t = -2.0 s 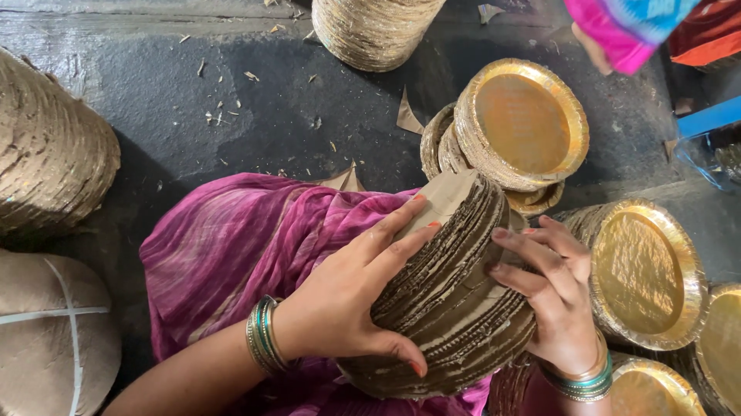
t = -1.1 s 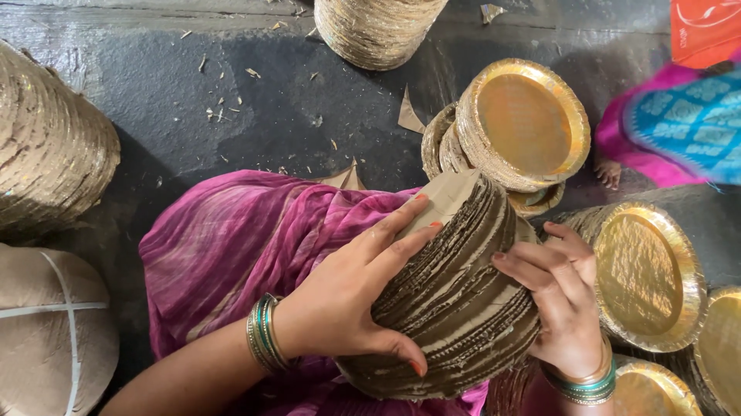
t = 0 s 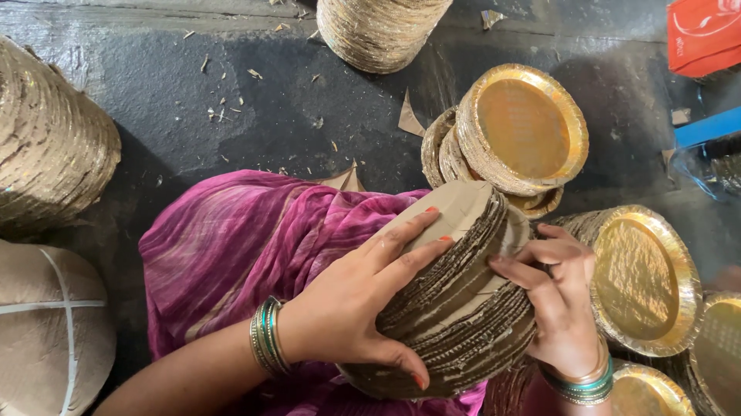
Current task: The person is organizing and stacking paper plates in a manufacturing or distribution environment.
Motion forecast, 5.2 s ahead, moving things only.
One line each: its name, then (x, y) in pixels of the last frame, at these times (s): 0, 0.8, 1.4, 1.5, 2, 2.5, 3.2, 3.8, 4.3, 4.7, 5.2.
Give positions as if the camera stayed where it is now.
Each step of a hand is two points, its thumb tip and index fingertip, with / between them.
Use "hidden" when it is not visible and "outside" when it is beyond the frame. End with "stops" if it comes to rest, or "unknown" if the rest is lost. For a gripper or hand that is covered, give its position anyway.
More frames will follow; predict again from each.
left hand: (422, 387)/(447, 234) (419, 389)/(446, 237) (417, 387)/(444, 235) (416, 388)/(444, 236) (417, 388)/(444, 237) (415, 385)/(443, 235) (414, 382)/(439, 232) (412, 387)/(439, 234) (410, 390)/(442, 242) (410, 389)/(441, 242) (426, 404)/(458, 267)
right hand: (492, 305)/(494, 257) (526, 319)/(507, 228) (514, 310)/(505, 258) (506, 313)/(504, 259) (522, 317)/(507, 236) (524, 325)/(501, 236) (518, 314)/(503, 235) (513, 320)/(502, 249) (519, 322)/(490, 239) (518, 321)/(491, 246) (513, 328)/(503, 255)

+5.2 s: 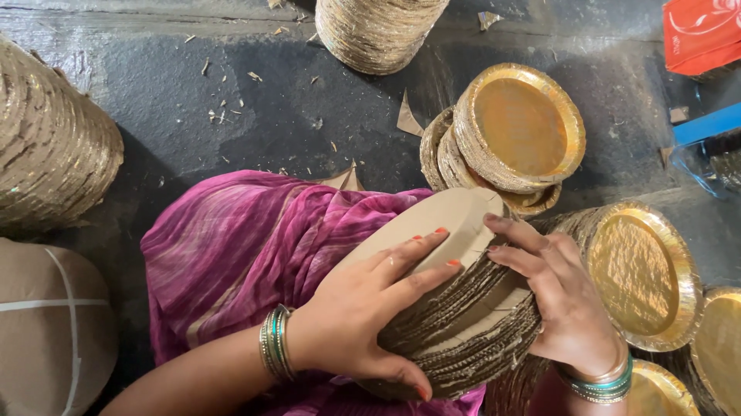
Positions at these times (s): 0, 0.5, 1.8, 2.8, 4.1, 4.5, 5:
stack of gold paper plates with brown undersides: (440, 295) (442, 313) (256, 228) (259, 253) stops
single gold foil paper plate: hidden hidden outside outside outside outside (465, 55)
left hand: (423, 398)/(451, 262) (381, 397)/(425, 300) (138, 268)/(47, 228) (353, 110)/(345, 96) stops
right hand: (507, 322)/(495, 251) (516, 387)/(549, 335) (273, 359)/(237, 336) (407, 16)/(411, 5) outside outside (446, 107)/(454, 93)

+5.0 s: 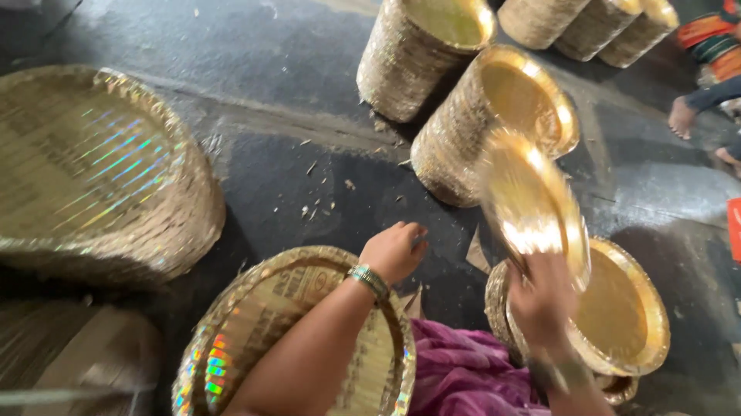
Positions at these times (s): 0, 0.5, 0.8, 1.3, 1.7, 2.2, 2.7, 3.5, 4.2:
stack of gold paper plates with brown undersides: (295, 344) (295, 344) (297, 333) (217, 317) (296, 331) (360, 376) (374, 373) (374, 376) (379, 379)
single gold foil paper plate: (535, 210) outside (298, 348) (245, 328) (334, 346) (391, 378) (395, 377) stops
short stack of gold paper plates: (602, 310) (602, 310) (602, 310) (602, 310) (594, 315) (597, 307) (596, 345) (580, 328) (576, 306)
left hand: (424, 244)/(422, 234) (422, 208)/(418, 193) (292, 220)/(277, 185) (176, 315)/(181, 312) (270, 327)/(284, 287) (374, 312)/(380, 297) stops
right hand: (519, 267)/(528, 257) outside outside outside/(472, 385) (609, 354)/(621, 386) (612, 351)/(600, 352) (615, 397)/(608, 399) (600, 379)/(600, 392) (592, 359)/(612, 374)

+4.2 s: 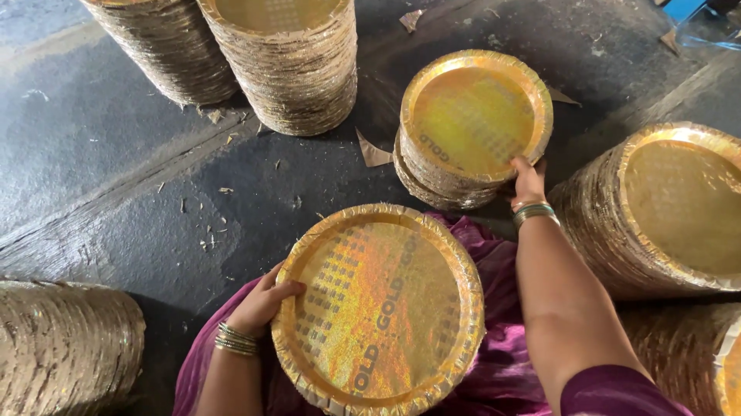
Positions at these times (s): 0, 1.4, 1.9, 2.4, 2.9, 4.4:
stack of gold paper plates with brown undersides: (377, 314) (431, 102) (462, 120) stops
single gold foil paper plate: (377, 310) (427, 90) (464, 103) (464, 96) stops
short stack of gold paper plates: (472, 127) (443, 164) stops
left hand: (301, 286)/(305, 265) (383, 111)/(346, 75) (444, 126)/(401, 108) (392, 246)/(369, 226) (406, 252)/(402, 236) (459, 228)/(457, 208)
right hand: (513, 160)/(543, 155) (707, 131)/outside (581, 136)/(605, 129) (498, 142)/(539, 101) (388, 226)/(403, 165) (419, 189)/(444, 139)

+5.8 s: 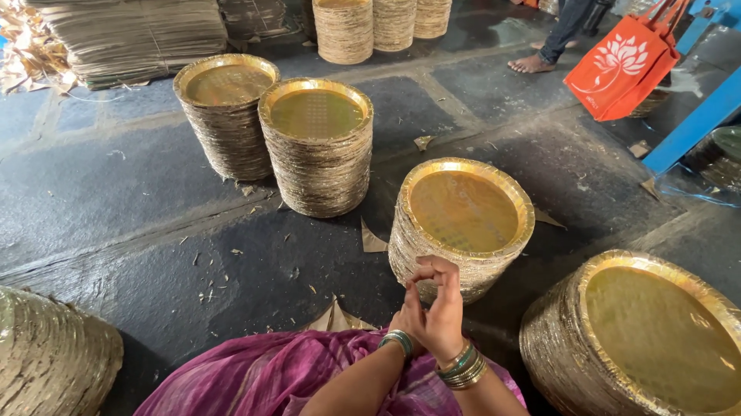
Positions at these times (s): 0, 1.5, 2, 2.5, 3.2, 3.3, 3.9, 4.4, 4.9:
left hand: (438, 328)/(426, 304) (428, 320)/(437, 312) (428, 319)/(438, 310) (426, 319)/(437, 309) (429, 318)/(440, 310) (430, 318)/(441, 309) (446, 318)/(454, 317) (433, 298)/(443, 286) (449, 316)/(455, 302)
right hand: (413, 283)/(453, 258) (448, 399)/(482, 382) (380, 399)/(464, 353) (365, 391)/(434, 337) (454, 385)/(472, 395) (475, 414)/outside outside outside unknown

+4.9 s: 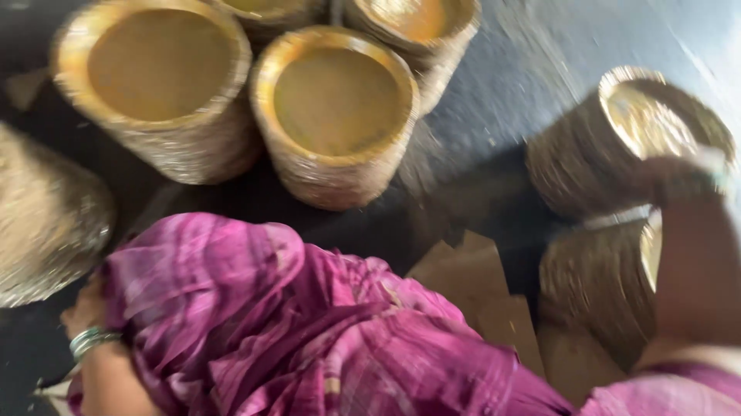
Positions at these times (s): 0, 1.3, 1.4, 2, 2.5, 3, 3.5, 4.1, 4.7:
left hand: (110, 286)/(101, 271) (113, 278)/(110, 264) (108, 281)/(106, 266) (97, 292)/(78, 279) (101, 290)/(98, 285) (27, 379)/(7, 381) outside outside outside
right hand: (632, 150)/(651, 150) (230, 179)/(209, 153) (247, 144)/(234, 114) (135, 296)/(103, 291) (353, 250)/(351, 228) (449, 159)/(435, 165) (279, 120)/(274, 139) outside (66, 308)/(51, 303)

